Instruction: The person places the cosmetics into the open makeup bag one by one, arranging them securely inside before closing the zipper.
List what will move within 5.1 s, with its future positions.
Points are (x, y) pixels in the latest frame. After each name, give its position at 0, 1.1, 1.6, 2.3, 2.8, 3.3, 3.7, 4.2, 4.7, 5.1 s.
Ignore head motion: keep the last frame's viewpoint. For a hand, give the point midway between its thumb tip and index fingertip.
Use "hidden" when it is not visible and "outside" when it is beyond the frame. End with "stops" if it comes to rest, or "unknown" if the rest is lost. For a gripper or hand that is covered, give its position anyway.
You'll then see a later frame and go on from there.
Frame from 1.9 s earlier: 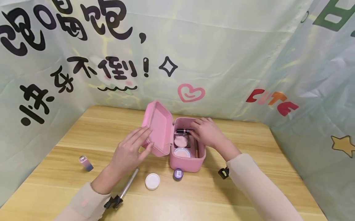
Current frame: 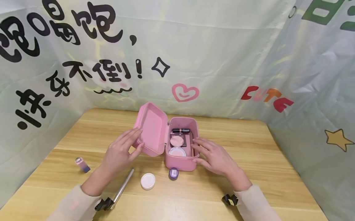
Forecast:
small purple jar: (173, 174) (173, 174) (173, 174) (174, 177) (175, 181) (176, 181) (178, 175) (182, 154) (185, 146) (187, 142)
left hand: (144, 138) (163, 165) (175, 178) (182, 180) (180, 185) (181, 184) (185, 178) (189, 156) (193, 145) (192, 143)

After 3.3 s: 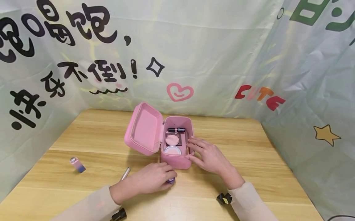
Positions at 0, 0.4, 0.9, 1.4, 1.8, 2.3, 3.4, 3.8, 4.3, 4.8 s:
small purple jar: (171, 179) (173, 173) (177, 151) (180, 144) (181, 140) (184, 143) (183, 147) stops
left hand: (176, 182) (179, 175) (184, 154) (187, 143) (187, 141) (189, 143) (186, 145) (177, 159) (163, 173) (157, 172)

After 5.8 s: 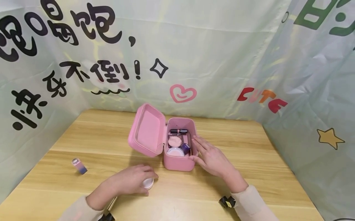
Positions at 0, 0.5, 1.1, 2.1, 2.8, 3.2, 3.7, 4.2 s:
small round white compact: (148, 182) (150, 182) (163, 176) (181, 146) (183, 140) (182, 141) (182, 141) hidden
left hand: (155, 188) (156, 187) (171, 177) (189, 146) (189, 139) stops

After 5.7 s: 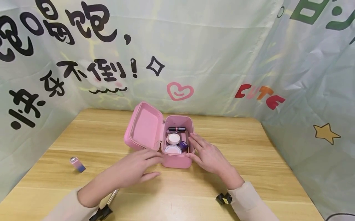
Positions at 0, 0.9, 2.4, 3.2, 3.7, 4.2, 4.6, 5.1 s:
slim silver cosmetic pen: (113, 196) (113, 196) (125, 181) (141, 170) (157, 152) (169, 137) (175, 130) (178, 131)
left hand: (165, 169) (135, 175) (129, 182) (144, 171) (160, 152) (172, 137) (175, 130) (176, 130)

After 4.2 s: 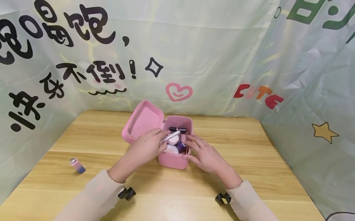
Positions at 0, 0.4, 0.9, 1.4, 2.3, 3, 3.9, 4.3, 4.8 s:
slim silver cosmetic pen: (168, 138) (173, 130) (177, 131) (181, 141) stops
left hand: (171, 137) (174, 130) (175, 130) (184, 134) (186, 137) (181, 143) (150, 161) (131, 166) (103, 163)

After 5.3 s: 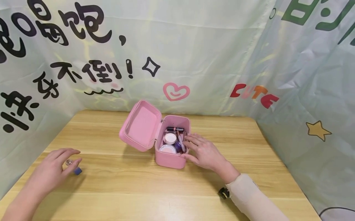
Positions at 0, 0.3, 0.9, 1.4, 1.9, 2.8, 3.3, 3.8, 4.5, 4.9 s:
pink and blue gradient bottle: (74, 167) (74, 167) (75, 167) (74, 167) (82, 165) (117, 153) (139, 147) (160, 137) (174, 126) (181, 124)
left hand: (82, 157) (78, 158) (81, 163) (77, 163) (85, 161) (121, 152) (144, 146) (165, 135) (180, 122) (187, 120)

